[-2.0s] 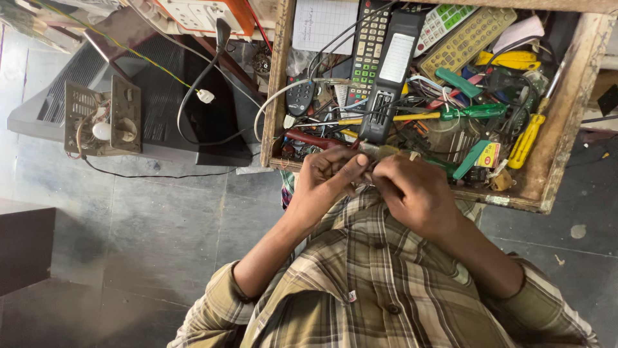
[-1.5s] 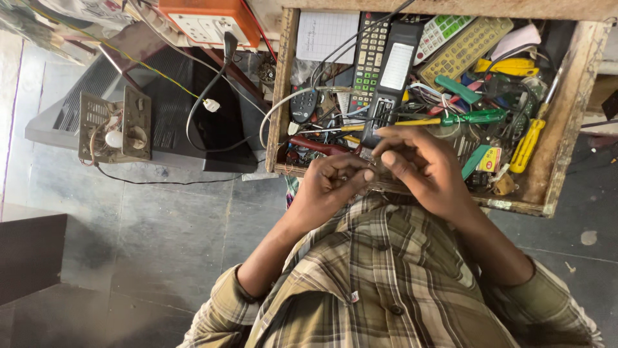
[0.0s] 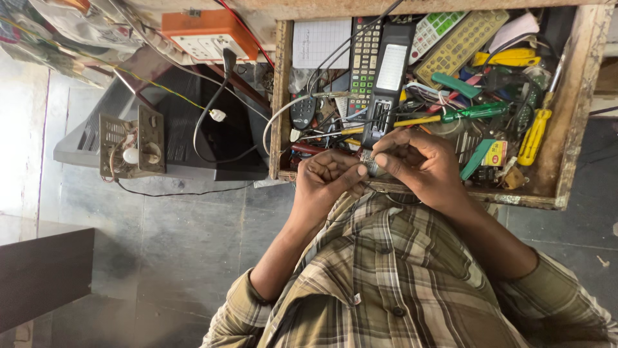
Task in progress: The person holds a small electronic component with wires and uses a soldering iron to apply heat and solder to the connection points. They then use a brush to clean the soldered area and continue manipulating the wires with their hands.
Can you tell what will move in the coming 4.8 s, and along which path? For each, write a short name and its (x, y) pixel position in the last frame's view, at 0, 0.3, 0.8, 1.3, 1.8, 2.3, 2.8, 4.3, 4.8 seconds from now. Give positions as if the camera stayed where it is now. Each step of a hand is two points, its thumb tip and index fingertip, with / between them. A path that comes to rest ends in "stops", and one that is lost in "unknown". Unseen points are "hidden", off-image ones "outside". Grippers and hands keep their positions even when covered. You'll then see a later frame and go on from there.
right hand: (381, 159)/(379, 150) (382, 160)/(379, 150) (376, 164)/(371, 155) (377, 155)/(367, 144) (372, 164)/(370, 159) (373, 163)/(374, 159) (376, 160)/(376, 157) (378, 165)/(377, 149) (375, 163)/(379, 153)

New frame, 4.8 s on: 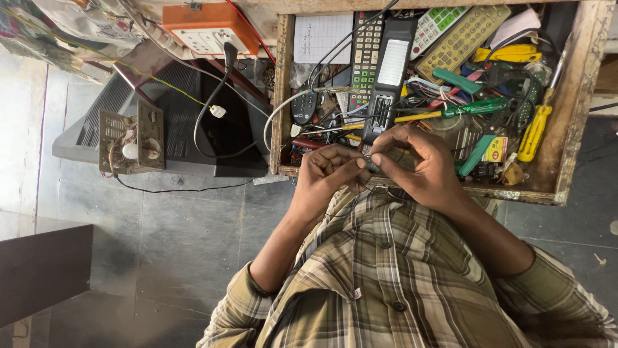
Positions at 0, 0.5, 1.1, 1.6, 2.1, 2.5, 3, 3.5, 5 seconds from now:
left hand: (359, 163)/(365, 160) (363, 163)/(362, 160) (363, 163)/(360, 159) (367, 165)/(363, 161) (366, 165)/(364, 159) (367, 164)/(364, 160) (367, 162)/(367, 160) (366, 162)/(366, 160) (372, 170)/(371, 170)
right hand: (376, 158)/(379, 147) (375, 159)/(379, 147) (375, 157)/(377, 149) (378, 155)/(381, 133) (378, 153)/(384, 131) (376, 159)/(384, 130) (377, 156)/(394, 131) (382, 152)/(392, 127) (378, 164)/(384, 145)

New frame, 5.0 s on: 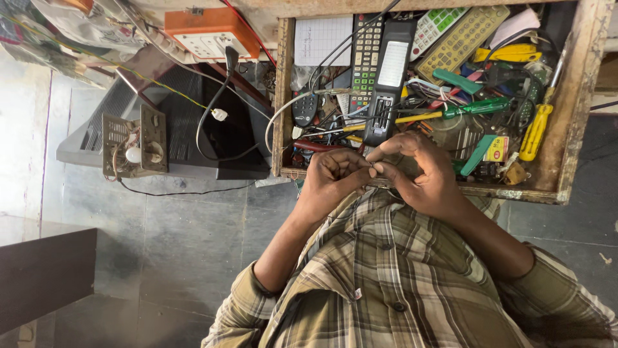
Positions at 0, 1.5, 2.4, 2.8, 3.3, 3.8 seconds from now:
thin black wire with small component: (373, 168) (365, 161) (373, 162) (374, 162) (375, 164) (392, 131)
left hand: (373, 171)/(372, 171) (354, 152)/(362, 162) (360, 162)/(365, 160) (357, 164)/(362, 159) (362, 163)/(364, 158) (375, 130)/(377, 126)
right hand: (378, 165)/(384, 146) (378, 166)/(376, 133) (391, 159)/(390, 139) (392, 157)/(392, 144) (396, 156)/(398, 139) (416, 127)/(424, 109)

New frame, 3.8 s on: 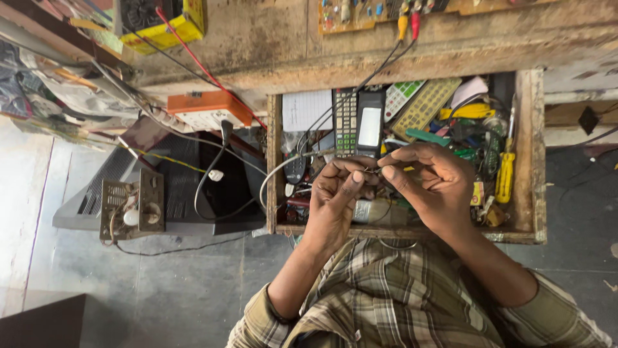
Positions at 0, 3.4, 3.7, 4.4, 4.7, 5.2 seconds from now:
thin black wire with small component: (372, 174) (295, 111) (295, 113) (297, 113) (293, 111) (292, 110)
soldering iron with black handle: hidden hidden (355, 12) (353, 4) outside outside
left hand: (357, 173)/(359, 170) (280, 68)/(281, 65) (281, 68)/(281, 65) (280, 66)/(279, 64) (279, 67)/(277, 63) (275, 69)/(274, 66)

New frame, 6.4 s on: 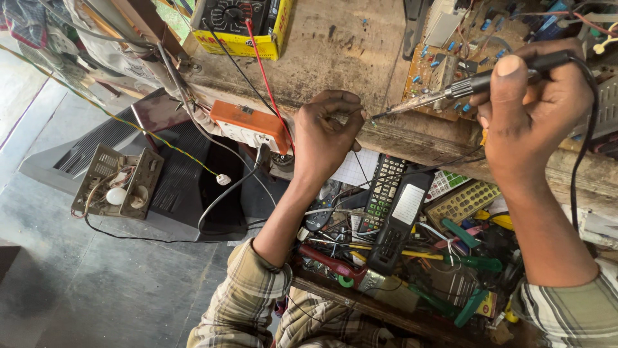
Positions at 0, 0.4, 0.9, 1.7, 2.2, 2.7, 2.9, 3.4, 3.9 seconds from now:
soldering iron with black handle: (470, 86) (468, 86) (468, 87) (468, 86) (468, 86) (451, 77) (418, 88) (446, 75) (455, 68)
right hand: (505, 71)/(508, 76) (503, 73)/(506, 78) (502, 72)/(506, 77) (504, 75)/(512, 76) (508, 69)/(507, 71) (493, 60)/(485, 83) (484, 77)/(485, 102) (497, 55)/(481, 77) (491, 30)/(489, 51)

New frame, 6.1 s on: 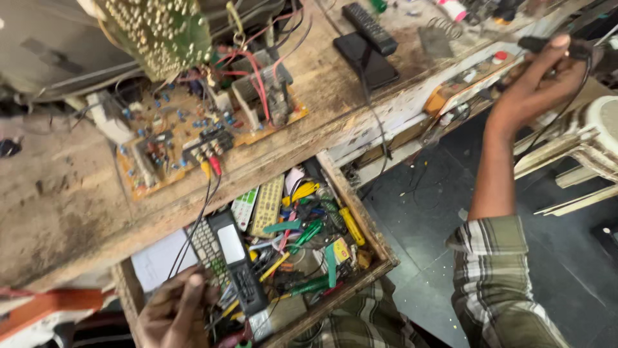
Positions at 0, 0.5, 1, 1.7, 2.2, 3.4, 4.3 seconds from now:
thin black wire with small component: (210, 290) (243, 283) (271, 299) (271, 288) (268, 290) (265, 288) (262, 286)
left hand: (197, 276)/(198, 268) (221, 285)/(226, 274) (247, 309)/(248, 300) (262, 293)/(260, 285) (258, 292)/(261, 286) (255, 295)/(261, 287) (253, 291)/(258, 287)

